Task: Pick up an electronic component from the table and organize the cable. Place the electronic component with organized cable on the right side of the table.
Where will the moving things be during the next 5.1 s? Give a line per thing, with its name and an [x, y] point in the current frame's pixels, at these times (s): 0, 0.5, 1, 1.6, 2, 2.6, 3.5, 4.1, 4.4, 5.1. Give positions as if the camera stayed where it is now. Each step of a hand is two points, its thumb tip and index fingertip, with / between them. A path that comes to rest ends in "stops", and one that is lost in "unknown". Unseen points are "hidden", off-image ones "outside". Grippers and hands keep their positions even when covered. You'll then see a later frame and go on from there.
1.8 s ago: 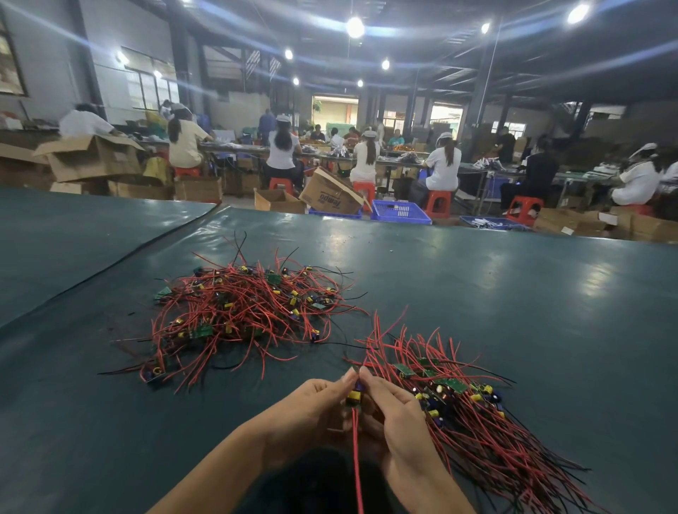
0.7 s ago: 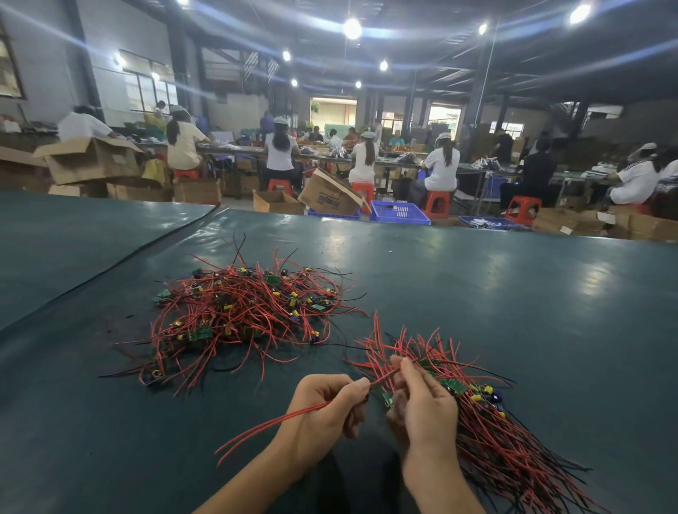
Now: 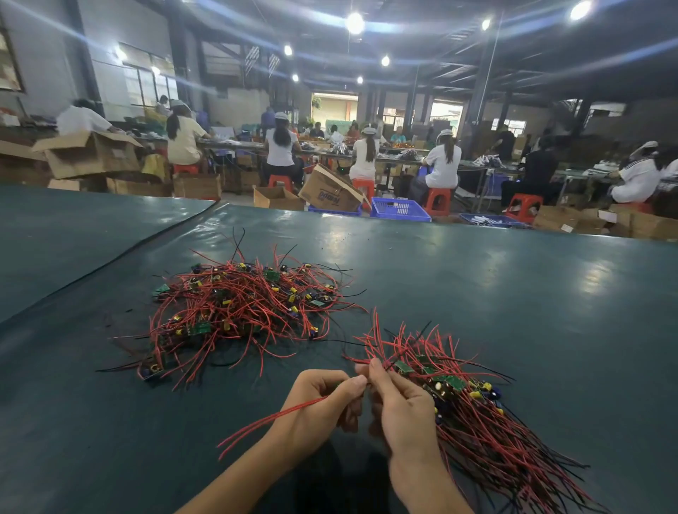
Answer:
small circuit board with red and black wires: [356, 386] [315, 336] [343, 378] hidden hidden hidden hidden hidden hidden hidden
small circuit board with red and black wires: hidden hidden hidden hidden [207, 327] [223, 344] [399, 358] [356, 358] [342, 358] [346, 368]
left hand: [373, 374]/[364, 414] [315, 328]/[319, 365] [347, 348]/[335, 404] [232, 340]/[230, 327] [222, 347]/[202, 314] [236, 335]/[229, 335] [352, 367]/[353, 382] [346, 356]/[361, 353] [340, 355]/[343, 337] [341, 351]/[340, 378]
right hand: [370, 358]/[353, 366] [424, 341]/[394, 353] [366, 372]/[323, 392] [428, 362]/[386, 382] [424, 361]/[384, 382] [418, 358]/[380, 383] [381, 368]/[362, 366] [356, 371]/[339, 389] [358, 376]/[346, 372] [362, 367]/[353, 358]

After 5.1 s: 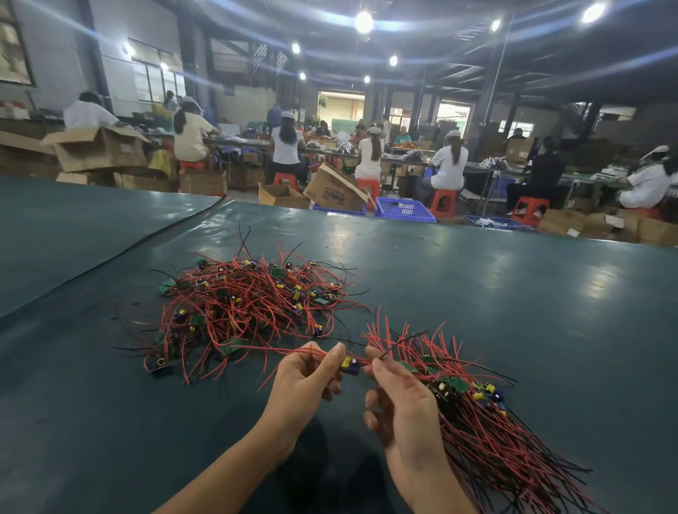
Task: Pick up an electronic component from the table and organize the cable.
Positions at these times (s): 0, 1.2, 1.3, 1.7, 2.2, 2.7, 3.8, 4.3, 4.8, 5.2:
small circuit board with red and black wires: [351, 366] [353, 380] [357, 378] [357, 386] [352, 378] [356, 384] [346, 380] [357, 372] [346, 373] [344, 371]
left hand: [346, 348]/[344, 375] [370, 369]/[371, 407] [373, 372]/[371, 410] [379, 382]/[364, 416] [370, 368]/[365, 407] [375, 376]/[363, 413] [351, 337]/[347, 398] unknown
right hand: [366, 365]/[357, 356] [361, 371]/[345, 378] [362, 369]/[348, 377] [409, 350]/[400, 352] [415, 343]/[390, 364] [388, 355]/[374, 364] [362, 356]/[337, 391] [367, 362]/[347, 371] [364, 364]/[345, 372] [403, 353]/[387, 352]

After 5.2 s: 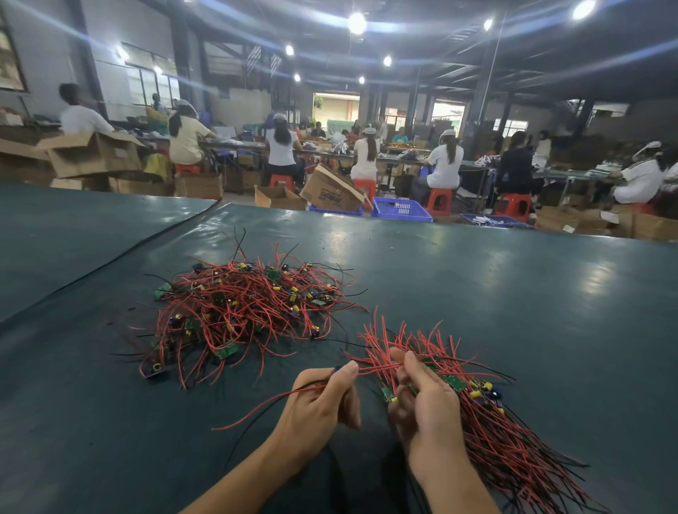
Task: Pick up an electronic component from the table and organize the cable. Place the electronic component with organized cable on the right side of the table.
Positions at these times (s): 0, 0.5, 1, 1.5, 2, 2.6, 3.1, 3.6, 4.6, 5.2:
small circuit board with red and black wires: [340, 372] [343, 375] [342, 371] [352, 382] [409, 362] hidden hidden hidden hidden hidden
small circuit board with red and black wires: [227, 350] [227, 350] [227, 350] [227, 350] [227, 350] [258, 358] [279, 363] [371, 390] [356, 377] [351, 367]
left hand: [356, 362]/[355, 419] [362, 368]/[369, 408] [359, 361]/[359, 419] [359, 364]/[341, 417] [323, 353]/[323, 366] [245, 353]/[240, 324] [280, 366]/[293, 341] [360, 395]/[376, 377] [349, 357]/[350, 365] [351, 348]/[365, 402]
right hand: [400, 353]/[383, 352] [353, 365]/[340, 378] [429, 350]/[416, 350] [361, 357]/[334, 423] [419, 356]/[393, 384] [425, 362]/[384, 364] [423, 360]/[380, 366] [376, 359]/[356, 377] [373, 360]/[362, 372] [365, 365]/[356, 355]

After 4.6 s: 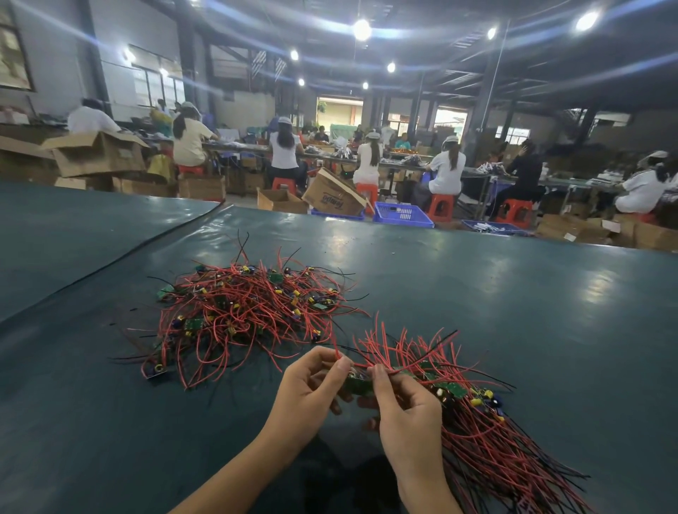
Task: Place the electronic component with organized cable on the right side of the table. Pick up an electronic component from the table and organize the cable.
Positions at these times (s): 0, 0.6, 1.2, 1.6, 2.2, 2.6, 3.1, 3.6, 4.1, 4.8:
small circuit board with red and black wires: [358, 383] [354, 373] [358, 373] [351, 369] [331, 351] [330, 354] [360, 393] [354, 374] stops
left hand: [351, 362]/[351, 370] [353, 353]/[366, 408] [368, 373]/[356, 398] [365, 370]/[354, 395] [341, 347]/[341, 369] [328, 336]/[344, 369] [363, 373]/[365, 405] [363, 367]/[374, 389] [361, 365]/[367, 403] [362, 370]/[353, 406]
right hand: [375, 366]/[363, 377] [367, 371]/[358, 360] [397, 356]/[384, 350] [395, 355]/[379, 368] [428, 353]/[406, 358] [426, 353]/[376, 357] [364, 369]/[351, 380] [370, 363]/[358, 363] [448, 355]/[440, 350] [430, 348]/[403, 350]

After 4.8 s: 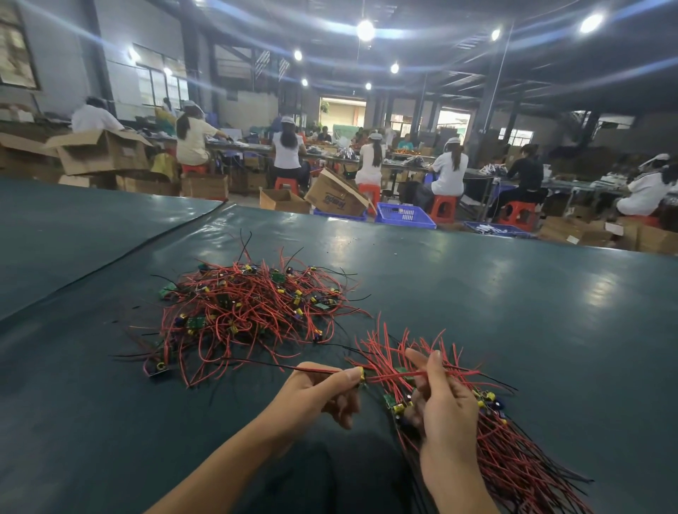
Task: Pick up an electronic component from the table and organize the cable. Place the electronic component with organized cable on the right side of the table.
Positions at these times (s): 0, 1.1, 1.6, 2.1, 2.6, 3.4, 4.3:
small circuit board with red and black wires: [357, 375] [415, 387] [414, 388] hidden hidden hidden hidden
small circuit board with red and black wires: hidden hidden hidden [287, 349] [306, 356] [341, 371] [349, 376]
left hand: [365, 371]/[355, 407] [349, 388]/[347, 380] [242, 343]/[232, 332] [289, 332]/[288, 365] [382, 412]/[365, 432] [345, 358]/[349, 364] [358, 372]/[362, 373]
right hand: [432, 350]/[406, 351] [420, 354]/[398, 375] [396, 370]/[409, 365] [385, 377]/[385, 371] [378, 366]/[339, 367] [372, 362]/[353, 398] [346, 381]/[342, 366]

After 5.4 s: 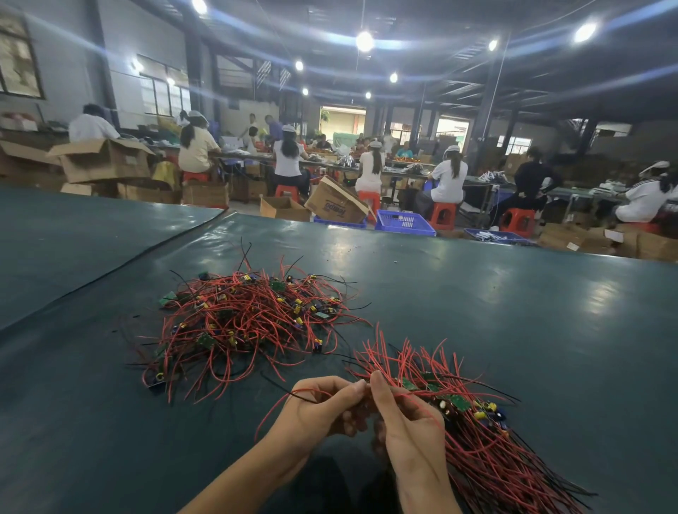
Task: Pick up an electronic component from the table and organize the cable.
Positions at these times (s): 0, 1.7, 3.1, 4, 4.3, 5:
small circuit board with red and black wires: hidden hidden [343, 377] [357, 393] [361, 387] [349, 394]

